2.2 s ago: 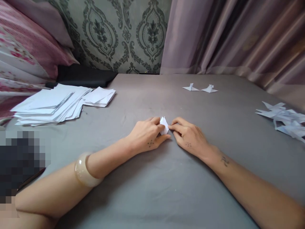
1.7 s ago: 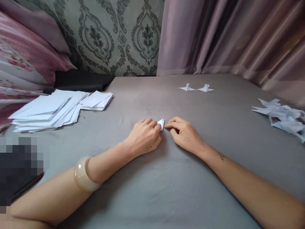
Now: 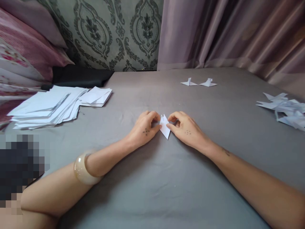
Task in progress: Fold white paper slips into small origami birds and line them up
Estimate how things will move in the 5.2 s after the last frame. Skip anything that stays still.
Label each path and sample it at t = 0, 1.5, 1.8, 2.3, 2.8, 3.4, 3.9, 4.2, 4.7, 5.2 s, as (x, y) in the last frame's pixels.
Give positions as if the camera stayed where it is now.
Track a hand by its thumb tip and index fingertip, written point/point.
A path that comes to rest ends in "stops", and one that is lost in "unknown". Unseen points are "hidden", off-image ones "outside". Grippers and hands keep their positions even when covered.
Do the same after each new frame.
left hand: (159, 126)/(161, 124) (161, 125)/(158, 129) (161, 125)/(159, 129) (161, 124)/(163, 125) (158, 137)/(159, 137) (153, 123)/(159, 121) (159, 130)/(162, 126) (162, 130)/(164, 128) (161, 122)/(162, 123) (160, 122)/(157, 124)
right hand: (171, 124)/(168, 123) (170, 124)/(170, 127) (170, 124)/(170, 128) (170, 124)/(170, 125) (175, 132)/(167, 130) (176, 127)/(169, 125) (169, 130)/(172, 123) (168, 129)/(167, 130) (167, 123)/(163, 123) (165, 122)/(167, 124)

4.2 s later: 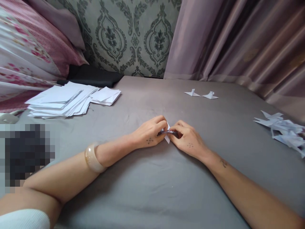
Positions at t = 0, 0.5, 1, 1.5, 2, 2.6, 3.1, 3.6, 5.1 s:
white origami paper bird: (168, 133) (165, 128) stops
left hand: (164, 133)/(166, 132) (164, 126)/(165, 127) (163, 126)/(160, 127) (164, 126)/(162, 127) (164, 129)/(162, 128) (158, 127)/(164, 123) (151, 118)/(157, 117) (148, 116)/(155, 113) (164, 127)/(164, 123)
right hand: (170, 134)/(169, 134) (169, 128)/(165, 127) (167, 127)/(169, 128) (168, 129)/(169, 130) (176, 130)/(171, 126) (181, 124)/(177, 120) (171, 129)/(168, 128) (169, 128)/(169, 128) (180, 123)/(176, 120)

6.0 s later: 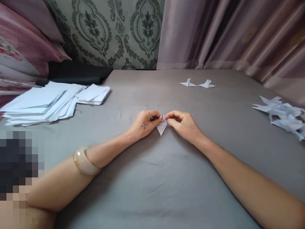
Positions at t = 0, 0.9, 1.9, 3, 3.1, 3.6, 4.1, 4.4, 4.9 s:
left hand: (164, 120)/(163, 121) (163, 120)/(164, 122) (164, 120)/(165, 122) (166, 120)/(166, 121) (166, 119)/(166, 121) (165, 119)/(165, 121) (165, 120)/(166, 121) (165, 119)/(166, 121) (160, 123)/(157, 115)
right hand: (169, 120)/(165, 120) (163, 116)/(166, 122) (163, 119)/(168, 122) (167, 119)/(169, 123) (168, 121)/(167, 123) stops

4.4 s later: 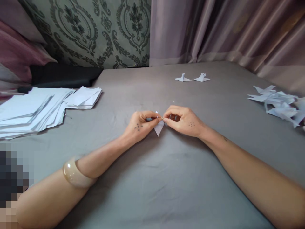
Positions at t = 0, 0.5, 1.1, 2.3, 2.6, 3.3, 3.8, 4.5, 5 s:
white origami paper bird: (159, 125) (156, 121) (155, 117) (155, 123) stops
left hand: (161, 119)/(162, 120) (157, 122)/(153, 115) (146, 120)/(147, 116) (155, 120)/(156, 118) (154, 120)/(156, 118) (153, 119)/(154, 122) (153, 119)/(157, 119) stops
right hand: (166, 121)/(165, 123) (167, 120)/(165, 117) (166, 119)/(166, 117) (160, 119)/(158, 117) (161, 119)/(157, 118) (153, 117)/(154, 121) (155, 118)/(158, 122) (156, 118)/(163, 121) (157, 117)/(161, 118)

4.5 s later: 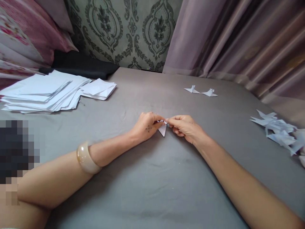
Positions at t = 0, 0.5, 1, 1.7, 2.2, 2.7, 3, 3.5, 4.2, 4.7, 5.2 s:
white origami paper bird: (163, 128) (164, 127) (164, 127) (164, 127) (165, 127) (166, 128) (165, 127) (165, 120) (166, 120) (164, 121) (162, 120)
left hand: (163, 123)/(166, 125) (163, 122)/(167, 124) (164, 122)/(166, 125) (165, 122)/(167, 124) (164, 121)/(167, 123) (165, 122)/(166, 124) (165, 121)/(165, 121) (158, 120)/(156, 123) (157, 123)/(162, 121) (155, 123)/(162, 123) (152, 120)/(161, 122)
right hand: (165, 121)/(170, 125) (166, 121)/(169, 122) (170, 124)/(166, 123) (170, 124)/(167, 125) (169, 123)/(167, 124) (169, 123)/(168, 126) (168, 121)/(166, 123) (171, 122)/(168, 123) (175, 121)/(169, 120) (168, 127)/(162, 124) (163, 123)/(163, 124)

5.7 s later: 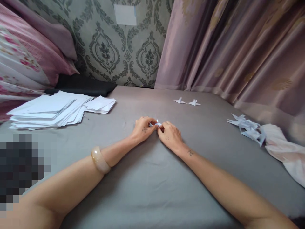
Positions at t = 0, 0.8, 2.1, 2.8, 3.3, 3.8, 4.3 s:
white origami paper bird: (158, 125) (159, 124) (166, 98) stops
left hand: (157, 125)/(158, 125) (157, 124)/(158, 122) (157, 121)/(156, 123) (141, 111)/(140, 111) (93, 98)/(94, 96) (90, 96)/(89, 94) (104, 108)/(98, 101)
right hand: (160, 128)/(160, 130) (162, 126)/(162, 128) (169, 99)/(167, 100) (174, 124)/(172, 124) (174, 124)/(172, 125) (173, 123)/(171, 124) (172, 123)/(171, 124)

